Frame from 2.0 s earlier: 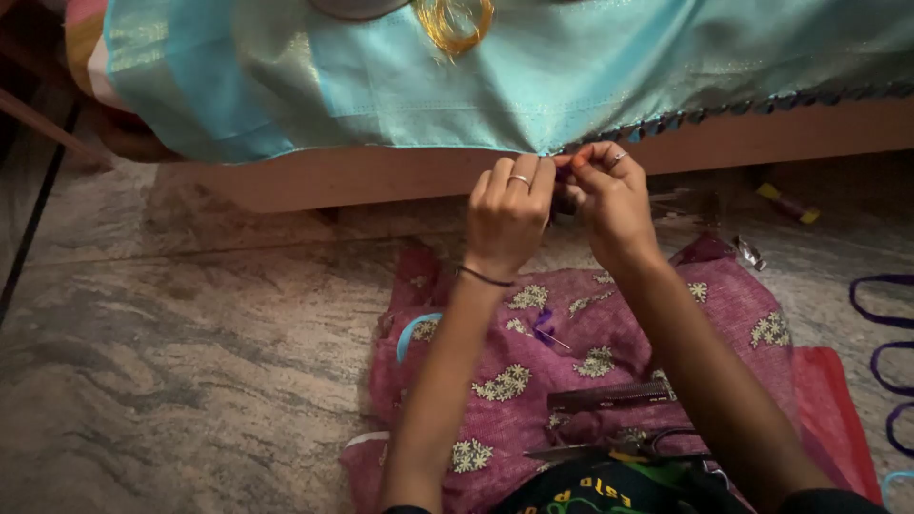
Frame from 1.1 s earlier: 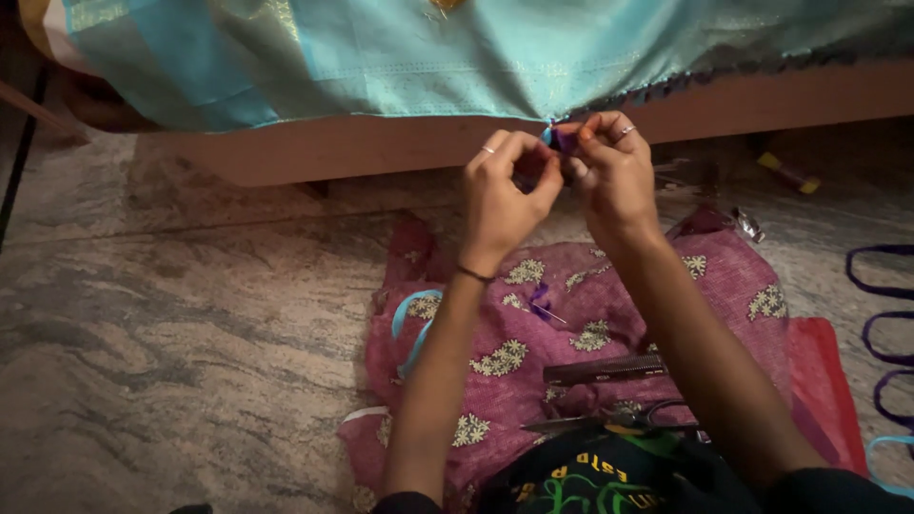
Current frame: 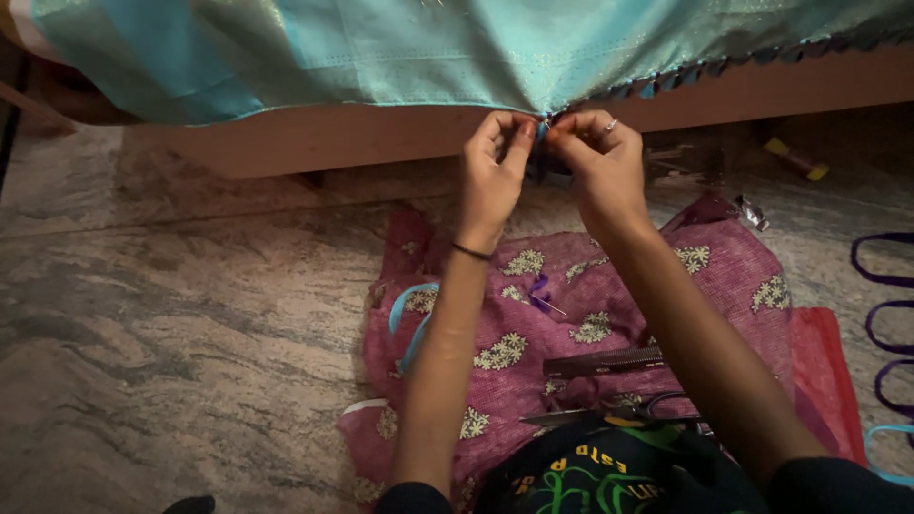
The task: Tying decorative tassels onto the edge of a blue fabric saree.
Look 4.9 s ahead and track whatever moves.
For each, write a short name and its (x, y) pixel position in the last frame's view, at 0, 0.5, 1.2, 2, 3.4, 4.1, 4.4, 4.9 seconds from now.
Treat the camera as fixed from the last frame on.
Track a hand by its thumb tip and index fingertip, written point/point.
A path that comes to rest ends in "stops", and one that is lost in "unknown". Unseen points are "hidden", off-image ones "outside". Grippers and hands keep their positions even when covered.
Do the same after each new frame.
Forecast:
left hand: (530, 125)/(535, 126) (539, 131)/(537, 122) (540, 138)/(539, 127) (540, 140)/(537, 128) (526, 140)/(519, 122) (522, 148)/(519, 139) (514, 132)/(514, 126) (551, 146)/(542, 135)
right hand: (557, 133)/(560, 129) (567, 133)/(577, 120) (548, 135)/(557, 119) (588, 115)/(586, 106) (575, 115)/(566, 117) (579, 118)/(568, 120) stops

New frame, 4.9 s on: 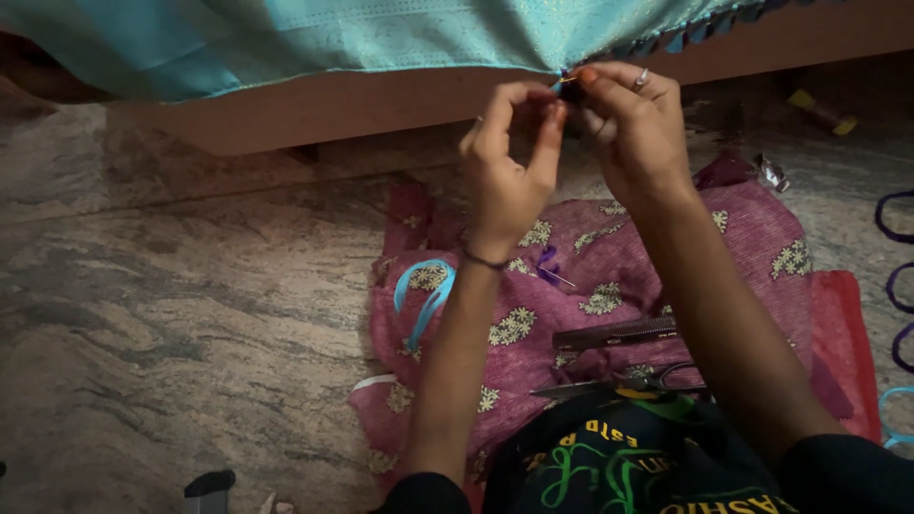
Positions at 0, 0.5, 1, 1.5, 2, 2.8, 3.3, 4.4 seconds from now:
left hand: (558, 108)/(547, 95) (553, 93)/(540, 77) (547, 94)/(541, 87) (554, 90)/(553, 83) (554, 91)/(547, 83) (544, 96)/(538, 77) (539, 84)/(540, 81) (555, 92)/(544, 78)
right hand: (591, 77)/(578, 73) (602, 73)/(592, 74) (596, 70)/(596, 80) (574, 107)/(573, 102) (582, 91)/(577, 82) (573, 81)/(571, 80) (577, 83)/(576, 80) (586, 78)/(587, 73)

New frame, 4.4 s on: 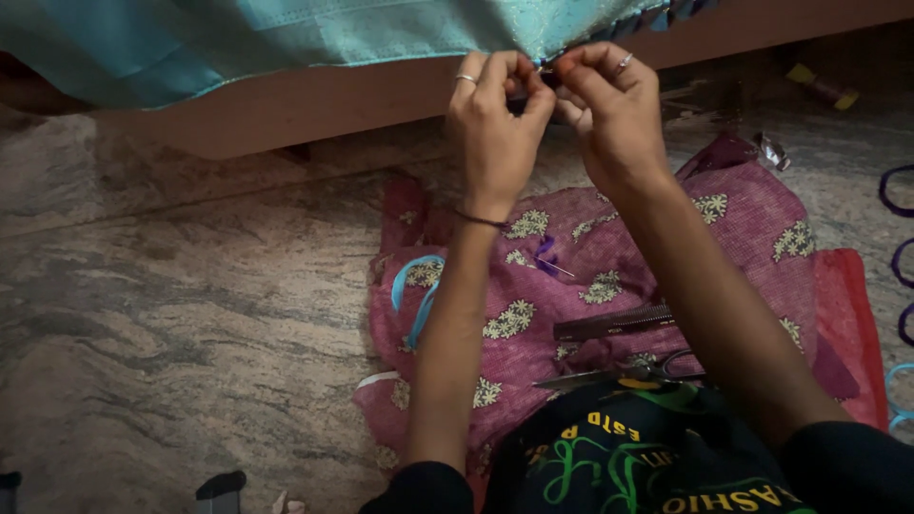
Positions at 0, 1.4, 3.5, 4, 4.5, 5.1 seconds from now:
light blue thread tassel: (538, 69) (544, 67) hidden hidden hidden outside
purple thread tassel: hidden (548, 90) hidden hidden hidden (466, 56)

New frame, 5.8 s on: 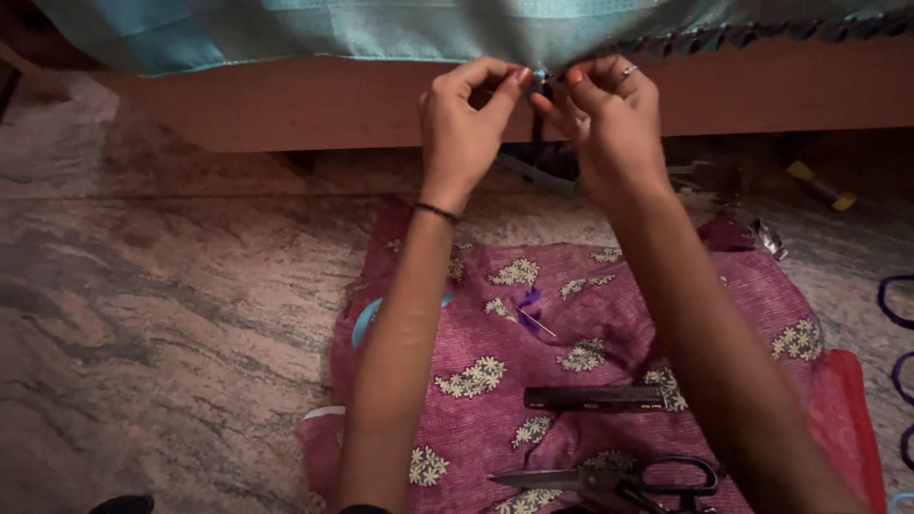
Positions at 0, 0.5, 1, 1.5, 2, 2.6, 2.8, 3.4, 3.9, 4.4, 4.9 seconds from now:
black-handled scissors: (607, 480) (607, 480) (607, 480) (607, 480) (585, 481) (626, 287) (625, 214) (623, 202) (621, 196) (655, 210) (657, 207)
light blue thread tassel: (540, 79) (531, 70) (535, 70) (535, 80) (516, 72) (520, 64) (520, 66) hidden hidden (519, 74) (526, 78)
purple thread tassel: (538, 121) (544, 91) (539, 118) stops
left hand: (518, 71)/(517, 74) (512, 54)/(513, 38) (524, 72)/(523, 68) (521, 92)/(525, 98) (494, 65)/(505, 69) (495, 73)/(499, 82) (496, 77)/(500, 82) (498, 84)/(502, 90) (502, 84)/(507, 89) (512, 88)/(513, 81) (521, 90)/(525, 84)
right hand: (574, 69)/(573, 76) (564, 84)/(562, 83) (555, 96)/(550, 95) (539, 230)/(535, 224) outside/(646, 501) (661, 344)/(658, 345) (678, 289)/(675, 297) (682, 271)/(681, 283) (674, 272)/(673, 280) (700, 274)/(706, 296) (687, 287)/(700, 286)

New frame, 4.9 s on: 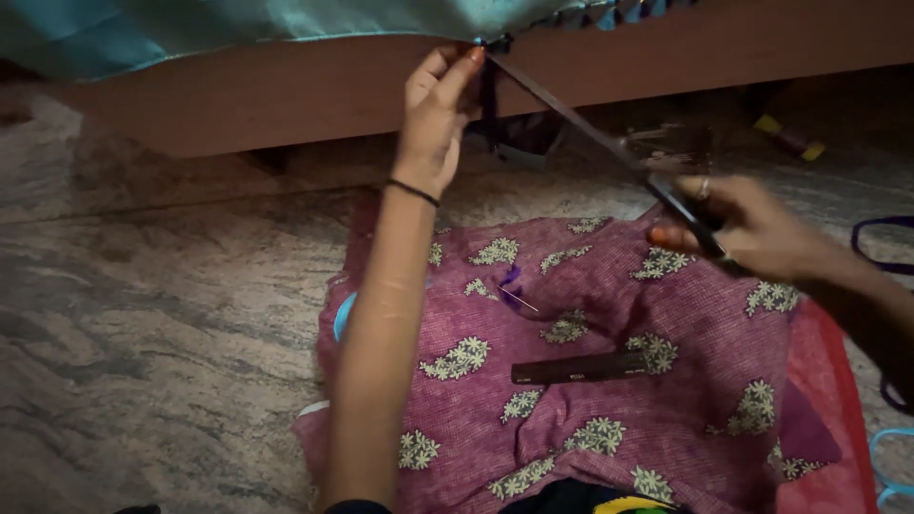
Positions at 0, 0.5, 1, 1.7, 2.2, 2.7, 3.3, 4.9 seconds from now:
black-handled scissors: (626, 160) (647, 109) (643, 122) (658, 135) (623, 144) (632, 161) (639, 138) hidden
light blue thread tassel: (478, 46) (484, 58) (481, 82) (484, 83) (482, 63) (476, 65) (476, 71) (518, 94)
purple thread tassel: (488, 103) (481, 129) (564, 146) stops
left hand: (474, 57)/(478, 52) (478, 116)/(488, 114) (488, 86)/(486, 86) (478, 84)/(457, 57) (471, 57)/(462, 37) (469, 58)/(464, 46) (464, 64)/(461, 53) (505, 130)/(503, 126)
right hand: (662, 234)/(677, 233) (747, 162)/(758, 108) (721, 141)/(736, 100) (731, 155)/(744, 105) (695, 163)/(701, 117) (707, 182)/(721, 145) (706, 168)/(720, 113) unknown

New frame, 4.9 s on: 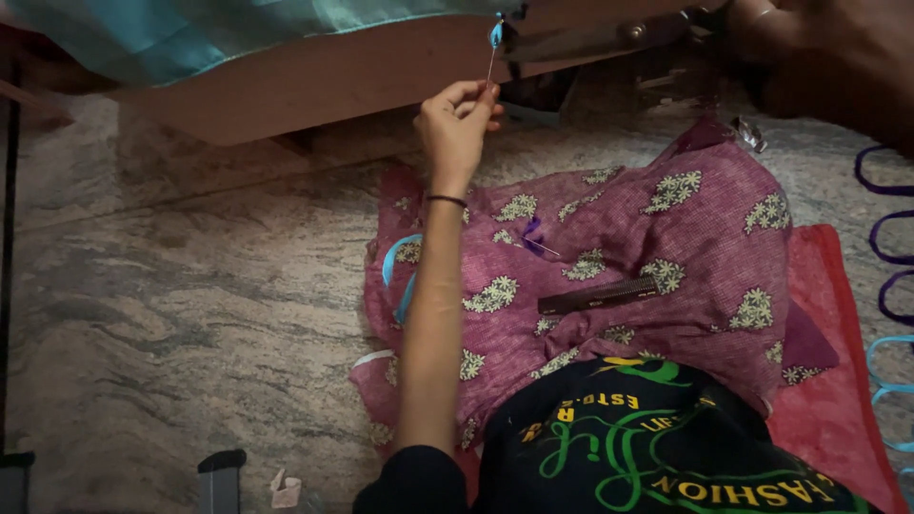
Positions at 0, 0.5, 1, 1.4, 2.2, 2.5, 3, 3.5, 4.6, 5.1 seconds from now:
black-handled scissors: hidden hidden (634, 28) (655, 58) (631, 345) (651, 356) stops
dark comb: (597, 294) (597, 294) (597, 294) (597, 294) (597, 294) (602, 304) (644, 93) (660, 40) (627, 138) (640, 299)
light blue thread tassel: (496, 34) (504, 35) (511, 38) (540, 45) stops
sewing needle: (490, 66) (492, 69) (494, 71) (500, 89) hidden hidden hidden hidden hidden hidden
left hand: (492, 86)/(490, 82) (494, 88)/(492, 87) (493, 93)/(492, 92) (492, 104)/(487, 105) (562, 201)/(554, 191) (457, 56)/(442, 33) (522, 45)/(530, 51) (525, 44)/(529, 57) (530, 38)/(539, 46) (528, 52)/(540, 57)

